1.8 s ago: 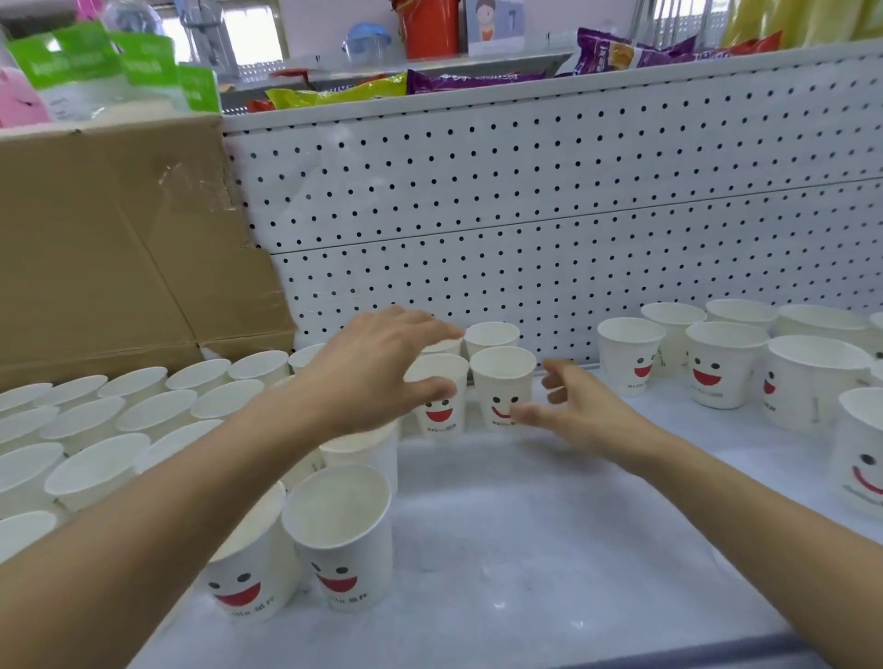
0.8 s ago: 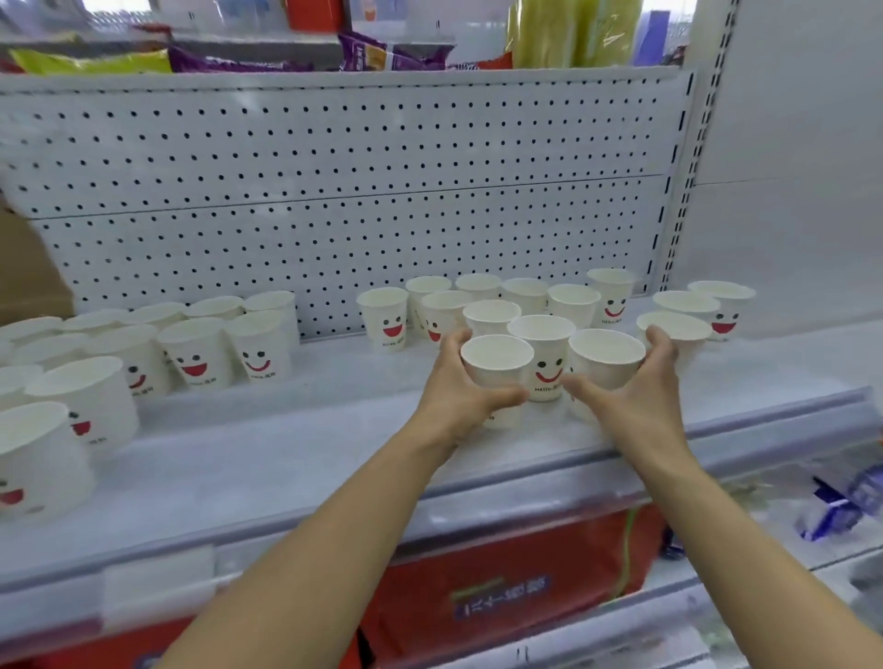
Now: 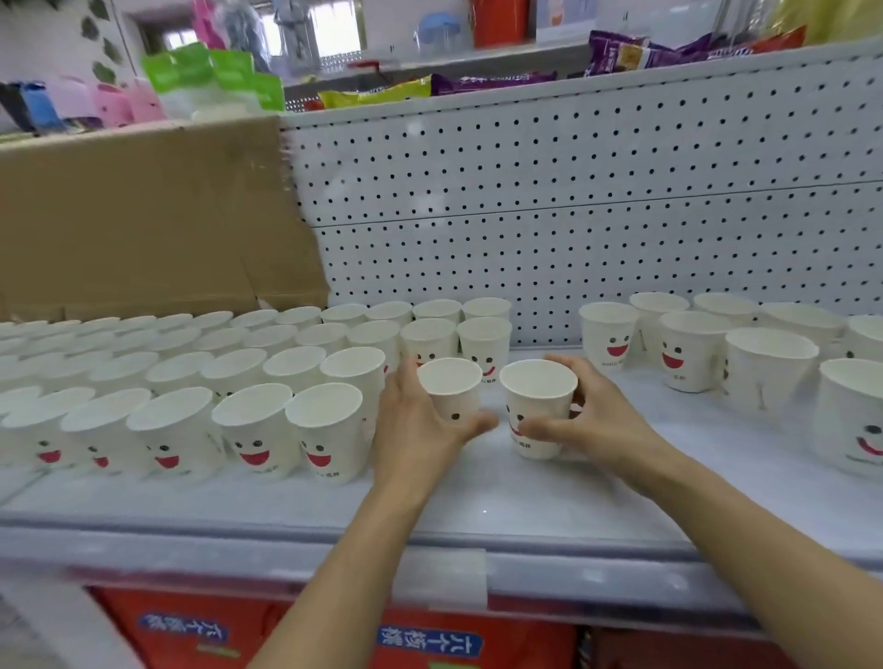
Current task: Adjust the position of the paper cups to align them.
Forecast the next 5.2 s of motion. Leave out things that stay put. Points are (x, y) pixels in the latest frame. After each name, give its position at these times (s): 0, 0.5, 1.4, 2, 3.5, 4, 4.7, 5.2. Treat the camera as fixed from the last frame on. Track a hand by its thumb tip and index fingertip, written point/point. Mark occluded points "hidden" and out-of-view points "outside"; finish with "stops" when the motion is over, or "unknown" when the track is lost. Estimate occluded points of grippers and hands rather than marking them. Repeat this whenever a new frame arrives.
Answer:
white smiley paper cup: (450, 390) (439, 396) (417, 383) (416, 383) (417, 367) stops
white smiley paper cup: (537, 407) (508, 398) (483, 379) (482, 382) (481, 365) stops
white smiley paper cup: (607, 334) (607, 334) (607, 334) (607, 334) (437, 436) (427, 436) (413, 432) (408, 434)
white smiley paper cup: (693, 349) (693, 349) (693, 349) (693, 349) (522, 442) (516, 437) (491, 427) (490, 429)
left hand: (500, 418)/(423, 353) (432, 387)/(439, 384) (412, 361)/(422, 365) (408, 362)/(420, 367) (421, 436)/(438, 429) (419, 429)/(435, 421) (397, 423)/(411, 428) (416, 396)/(431, 375)
right hand: (516, 429)/(536, 361) (491, 414)/(517, 375) (469, 408)/(495, 362) (465, 401)/(491, 359) (542, 444)/(534, 441) (502, 476)/(514, 403) (475, 462)/(493, 408) (478, 455)/(505, 383)

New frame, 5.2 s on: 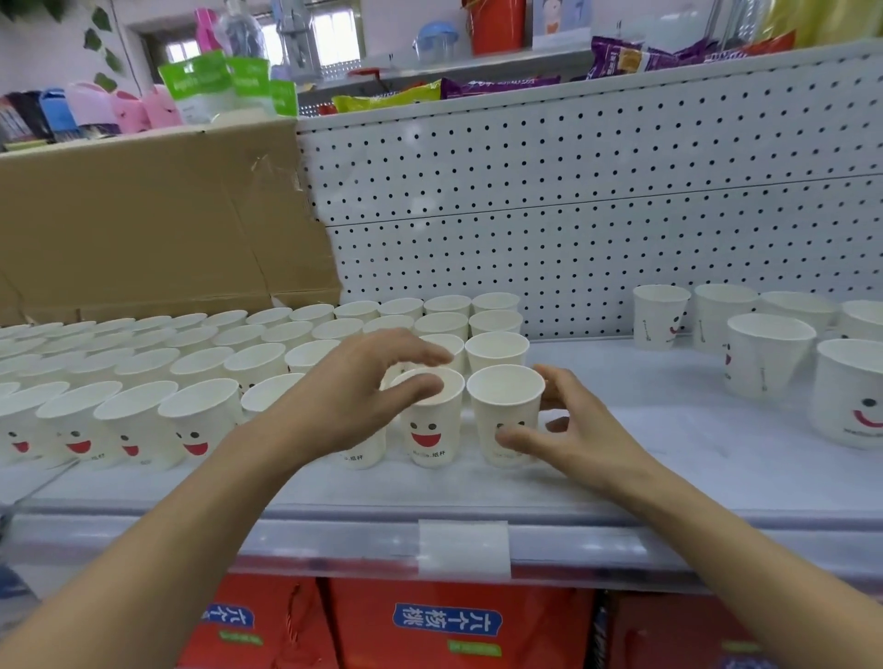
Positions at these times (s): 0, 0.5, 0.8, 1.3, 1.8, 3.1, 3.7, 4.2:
white smiley paper cup: (660, 316) (660, 316) (667, 315) (591, 323) (583, 316) (569, 298) stops
white smiley paper cup: (723, 313) (723, 313) (734, 300) (665, 319) (634, 315) (604, 300) stops
white smiley paper cup: (766, 355) (766, 355) (766, 355) (766, 355) (766, 355) (766, 355) (769, 357) (649, 372)
white smiley paper cup: (850, 390) (850, 390) (850, 390) (850, 390) (850, 390) (850, 390) (850, 390) (809, 390)
left hand: (441, 376)/(454, 357) (625, 318)/(629, 312) (667, 294)/(673, 293) (575, 309)/(579, 312) (577, 310)/(582, 310) (633, 276)/(631, 227) (837, 335)/(781, 331) (653, 371)/(681, 331)
right hand: (498, 434)/(521, 368) (729, 292)/(716, 294) (749, 280)/(744, 285) (658, 304)/(677, 305) (649, 309)/(641, 309) (659, 274)/(644, 240) (854, 369)/(842, 280) (750, 338)/(740, 309)

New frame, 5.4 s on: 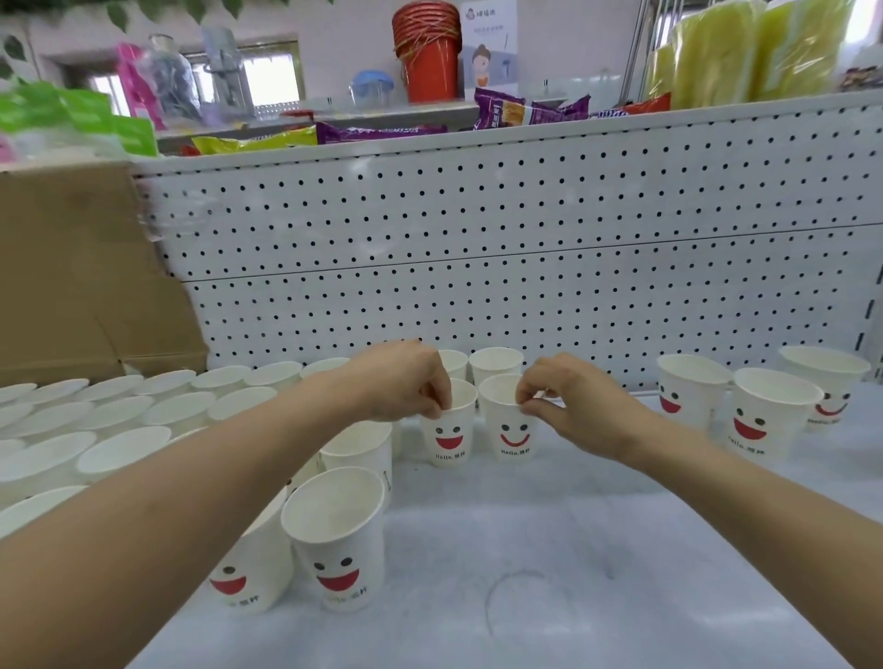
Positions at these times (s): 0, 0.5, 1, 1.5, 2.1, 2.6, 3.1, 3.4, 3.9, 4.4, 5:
white smiley paper cup: (448, 421) (442, 417) (445, 397) stops
white smiley paper cup: (509, 417) (501, 413) (504, 393) stops
white smiley paper cup: (688, 392) (688, 392) (688, 392) (697, 398) (610, 459) (554, 499) (460, 476) (449, 466) (444, 464) (439, 441) (439, 441)
white smiley paper cup: (768, 414) (768, 414) (768, 414) (754, 423) (700, 459) (629, 485) (538, 463) (521, 460) (515, 455) (514, 437) (514, 437)
white smiley paper cup: outside outside outside outside outside outside outside outside outside outside (850, 489)
left hand: (434, 407)/(446, 410) (423, 403)/(437, 406) (445, 356)/(459, 330) (716, 402)/(681, 319) (658, 453)/(630, 395) (567, 459)/(557, 435) (455, 452)/(467, 447) (447, 455)/(459, 450) (439, 449)/(450, 447) (714, 472)/(675, 364) outside/(850, 416)
right hand: (523, 401)/(524, 407) (511, 398)/(511, 401) (516, 388)/(510, 351) (725, 384)/(759, 337) (684, 452)/(662, 368) (638, 522)/(648, 390) (521, 480)/(539, 416) (506, 493)/(523, 433) (498, 492)/(520, 434) (759, 399)/(782, 345) outside

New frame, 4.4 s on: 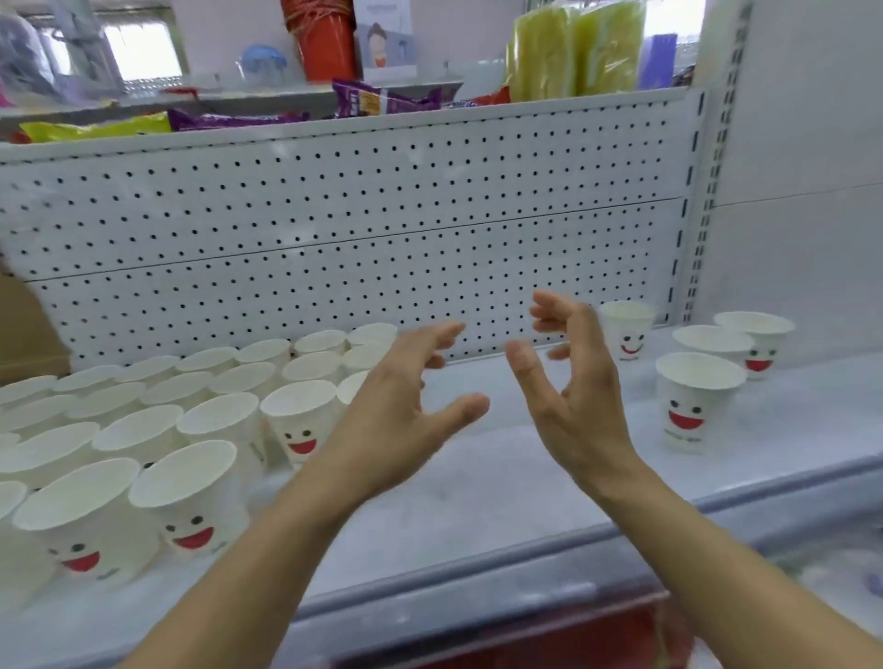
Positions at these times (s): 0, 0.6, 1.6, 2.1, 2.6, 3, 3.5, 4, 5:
white smiley paper cup: (695, 400) (619, 405) (351, 484) (334, 485) (290, 485) (289, 486) (308, 484) stops
white smiley paper cup: (712, 343) (712, 343) (427, 481) (420, 472) (374, 468) (373, 466) (383, 467) (394, 468) (394, 468)
white smiley paper cup: (628, 330) (628, 330) (628, 330) (628, 330) (628, 330) (628, 330) (628, 330) (632, 332) (463, 453)
white smiley paper cup: (755, 342) (755, 342) (755, 342) (755, 342) (755, 342) (755, 342) (755, 342) (755, 349) (540, 407)
left hand: (487, 397)/(466, 318) (680, 414)/(621, 350) (407, 493)/(323, 431) (325, 490)/(334, 480) (271, 476)/(284, 472) (272, 479)/(282, 475) (530, 448)/(517, 335) (677, 326)/(594, 279) (487, 463)/(473, 387)
right hand: (516, 339)/(536, 296) (753, 367)/(787, 337) (419, 485)/(430, 463) (405, 510)/(417, 417) (353, 503)/(379, 436) (350, 502)/(379, 436) (559, 402)/(576, 356) (746, 361)/(784, 301) (534, 422)/(522, 359)

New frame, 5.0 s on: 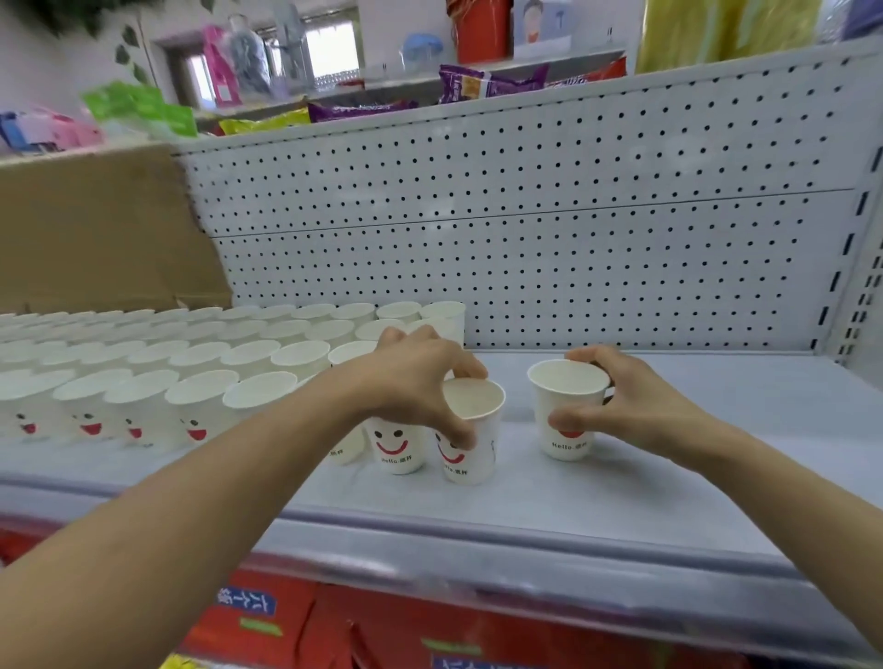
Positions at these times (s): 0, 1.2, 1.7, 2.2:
white smiley paper cup: (567, 407) (500, 380) (471, 364) (461, 360)
left hand: (479, 443)/(493, 372) (469, 425)/(466, 386) (409, 416)/(412, 379) (407, 419)/(405, 393)
right hand: (552, 419)/(562, 355) (507, 370)/(496, 357) (484, 356)/(478, 362) (461, 423)/(455, 399)

